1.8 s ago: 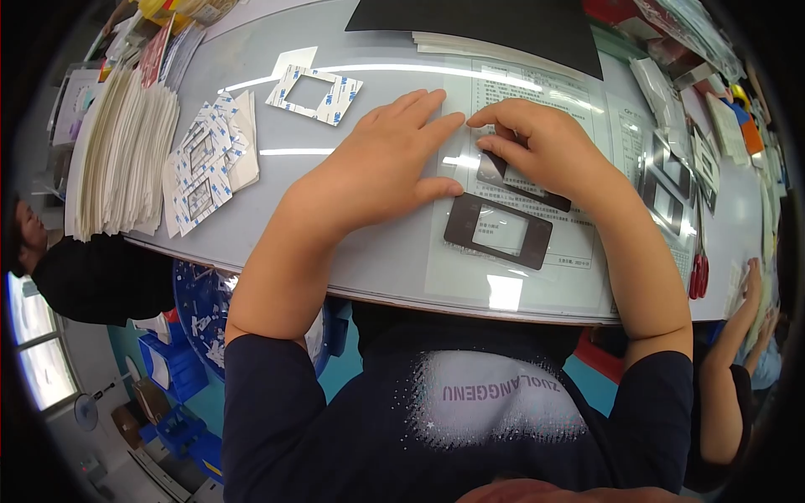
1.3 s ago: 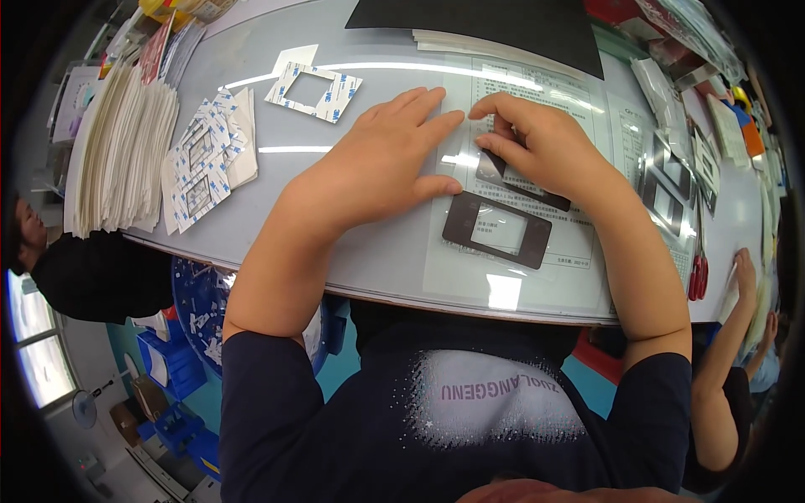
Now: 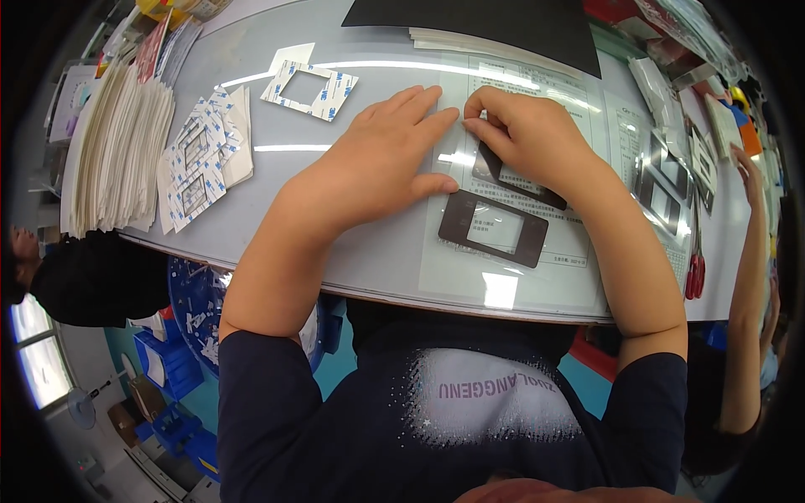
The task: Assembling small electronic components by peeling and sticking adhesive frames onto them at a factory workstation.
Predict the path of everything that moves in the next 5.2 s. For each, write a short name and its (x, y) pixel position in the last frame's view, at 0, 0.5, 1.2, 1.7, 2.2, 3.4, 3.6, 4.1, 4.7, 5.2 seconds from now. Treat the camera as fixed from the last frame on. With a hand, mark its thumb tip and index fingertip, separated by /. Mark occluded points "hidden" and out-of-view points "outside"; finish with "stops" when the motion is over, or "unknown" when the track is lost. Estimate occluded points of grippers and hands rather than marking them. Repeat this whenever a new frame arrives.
clear plastic film: hidden (486, 177) (468, 181) (733, 185) (471, 211) hidden hidden hidden hidden hidden
white 3M adhesive frame: (308, 91) (308, 91) (308, 91) (308, 91) (308, 91) (319, 92) (316, 90) (630, 172) (620, 266) (626, 240)
left hand: (445, 179)/(453, 110) (446, 180)/(454, 112) (464, 107)/(453, 138) (438, 95)/(417, 109) (439, 196)/(468, 143) (304, 81)/(275, 83) (296, 81)/(270, 82) (596, 154)/(586, 162) (605, 318)/(600, 268) (619, 297)/(610, 253)
right hand: (472, 125)/(480, 116) (483, 138)/(488, 127) (494, 132)/(497, 124) unknown

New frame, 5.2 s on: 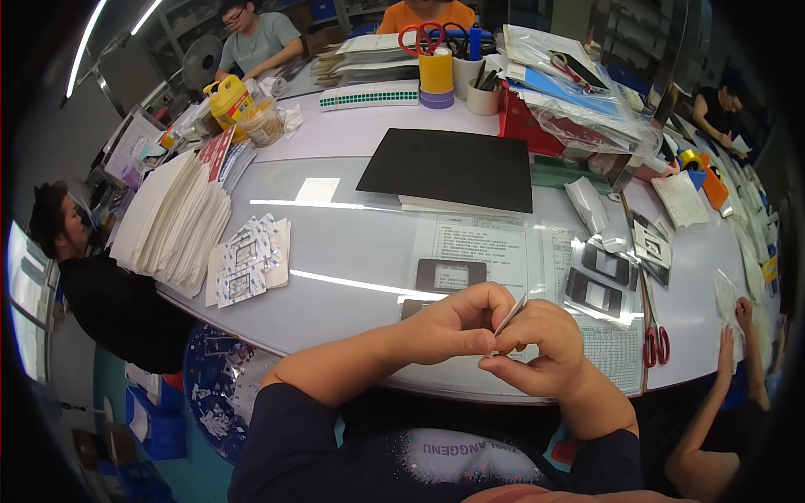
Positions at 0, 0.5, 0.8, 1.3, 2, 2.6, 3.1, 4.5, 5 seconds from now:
white 3M adhesive frame: (508, 317) (508, 316) (509, 313) (509, 295) (504, 281) (496, 284) (496, 285) (503, 285) (503, 284)
left hand: (490, 345)/(498, 327) (485, 335)/(506, 325) (484, 336)/(503, 325) (491, 325)/(488, 312) (492, 301)/(492, 293) (491, 302)/(487, 296) (489, 302)/(489, 297) (487, 291)/(509, 301) (490, 292)/(502, 270)
right hand: (478, 366)/(496, 351) (484, 356)/(496, 349) (489, 353)/(497, 348) (487, 343)/(502, 331) (498, 320)/(501, 316) (498, 310)/(500, 309) (498, 311)/(499, 309) (493, 321)/(500, 309) (512, 288)/(519, 261)

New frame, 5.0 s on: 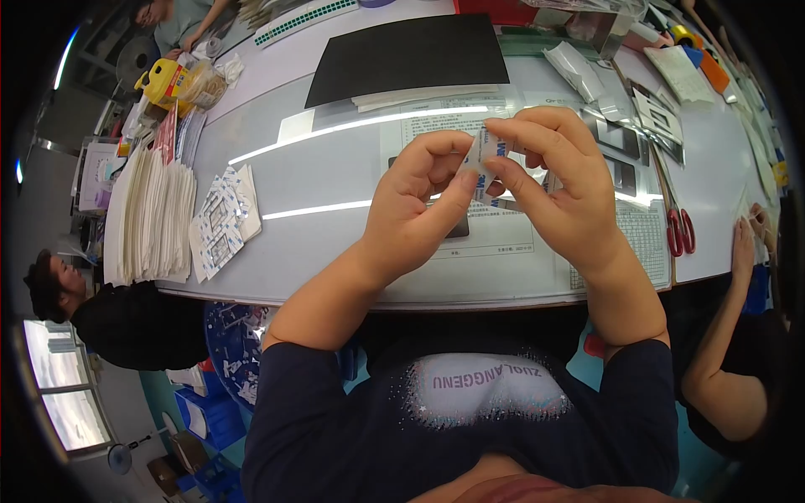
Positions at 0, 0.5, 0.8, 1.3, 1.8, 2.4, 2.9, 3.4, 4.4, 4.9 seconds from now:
white 3M adhesive frame: (488, 166) (491, 190) (491, 190) (493, 187) (490, 188) (490, 211) (491, 215) (491, 223) (514, 151) (412, 86)
white 3M adhesive frame: hidden hidden hidden hidden hidden hidden hidden (457, 215) (307, 157) (307, 157)
left hand: (469, 177)/(478, 147) (477, 172)/(494, 159) (478, 172)/(495, 160) (473, 171)/(487, 160) (469, 161)/(485, 156) (466, 163)/(483, 178) (462, 163)/(480, 177) (466, 168)/(476, 187) (444, 141)/(428, 113) (367, 135)/(355, 136)
right hand: (496, 167)/(494, 130) (510, 162)/(493, 145) (507, 163)/(494, 151) (498, 163)/(485, 133) (498, 165)/(483, 146) (493, 183)/(487, 166) (490, 179)/(486, 155) (495, 203)/(496, 193) (537, 134)/(542, 120) (507, 126)/(512, 74)

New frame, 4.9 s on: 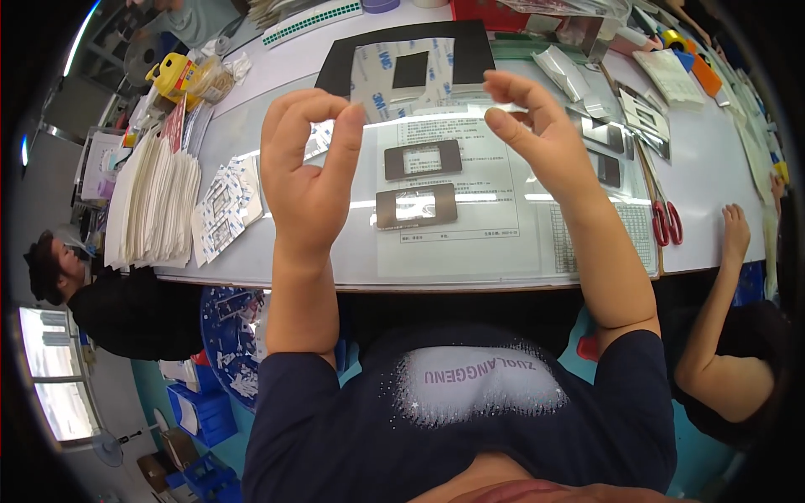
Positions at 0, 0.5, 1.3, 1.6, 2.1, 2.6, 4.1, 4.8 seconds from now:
white 3M adhesive frame: (402, 78) (395, 115) (401, 194) (405, 194) (404, 194) (405, 193) (396, 204) (406, 204)
left hand: (363, 119)/(353, 120) (348, 155)/(337, 157) (381, 229)/(367, 229) (381, 233)/(369, 232) (380, 234)/(367, 233) (382, 234)/(370, 233) (391, 227)/(386, 190) (391, 228)/(376, 187)
right hand: (488, 116)/(494, 72) (469, 134)/(472, 135) (466, 218)/(479, 214) (473, 225)/(483, 218) (470, 224)/(479, 217) (474, 225)/(482, 218) (413, 225)/(404, 187) (467, 241)/(455, 219)

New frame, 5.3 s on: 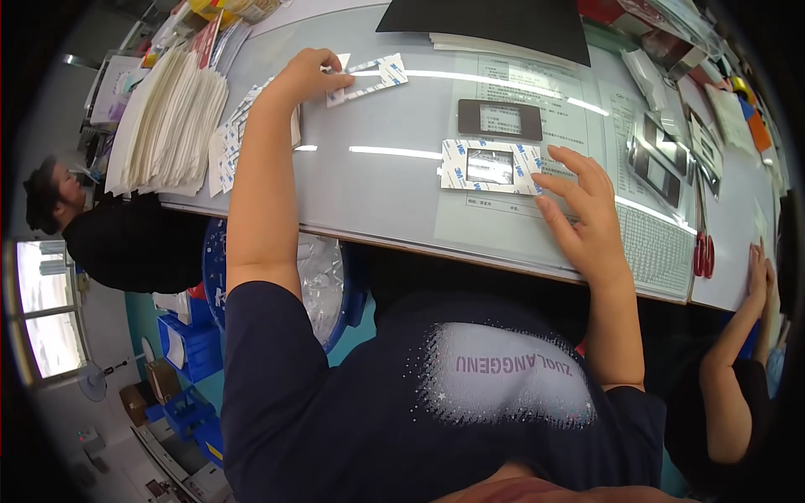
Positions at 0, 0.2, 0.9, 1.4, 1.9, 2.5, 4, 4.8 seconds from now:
white 3M adhesive frame: (367, 78) (371, 84) (372, 94) (528, 94) (569, 141) (562, 154) (557, 164) (554, 130)
left hand: (351, 76)/(333, 69) (352, 81)/(336, 81) (345, 92)/(330, 90) (476, 57)/(478, 48) (569, 147)/(588, 121) (558, 145)/(583, 124) (549, 135)/(576, 134) (547, 109)/(555, 109)
right hand: (547, 201)/(543, 180) (557, 201)/(553, 182) (548, 205)/(542, 193) (521, 182)/(523, 165) (554, 183)/(577, 179) (554, 188)/(568, 171) (557, 176)/(561, 163) (565, 146)/(566, 141)

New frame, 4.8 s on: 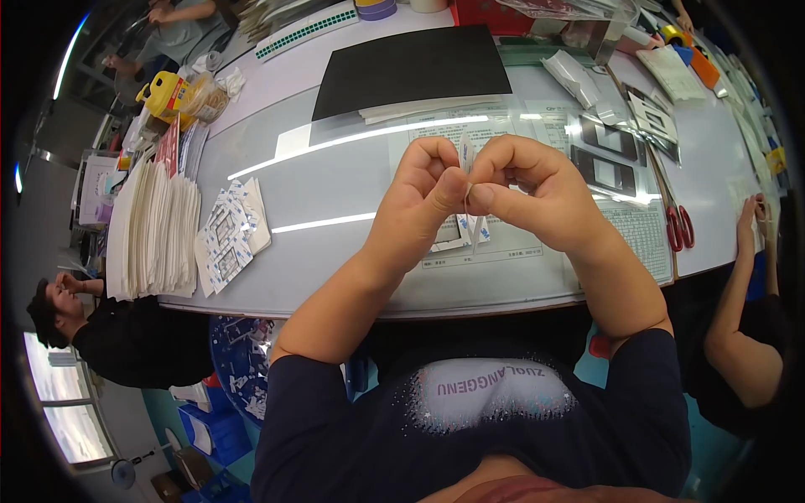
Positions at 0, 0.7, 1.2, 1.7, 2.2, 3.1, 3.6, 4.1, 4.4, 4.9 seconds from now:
white 3M adhesive frame: (468, 182) (470, 168) (469, 169) (496, 96) (482, 130) (446, 127) (474, 129) (451, 115) (378, 90) (199, 134)
translucent backing liner: hidden hidden hidden (393, 118) (395, 207) (431, 184) (455, 204) (517, 176) (539, 177) (294, 370)
left hand: (450, 169)/(467, 160) (454, 181)/(475, 199) (468, 206)/(476, 200) (349, 153)/(369, 172) (338, 237)/(345, 202) (414, 116)/(424, 126) (427, 125)/(459, 144) (407, 119)/(471, 116) (331, 101)/(374, 71) (156, 161)/(188, 125)
right hand: (477, 198)/(478, 191) (472, 218)/(474, 197) (484, 208)/(484, 197) (579, 85)/(538, 71) (563, 107)/(543, 115) (473, 185)/(463, 153) (484, 188)/(466, 181) (513, 145)/(523, 132) (530, 137)/(549, 123) (325, 366)/(296, 366)

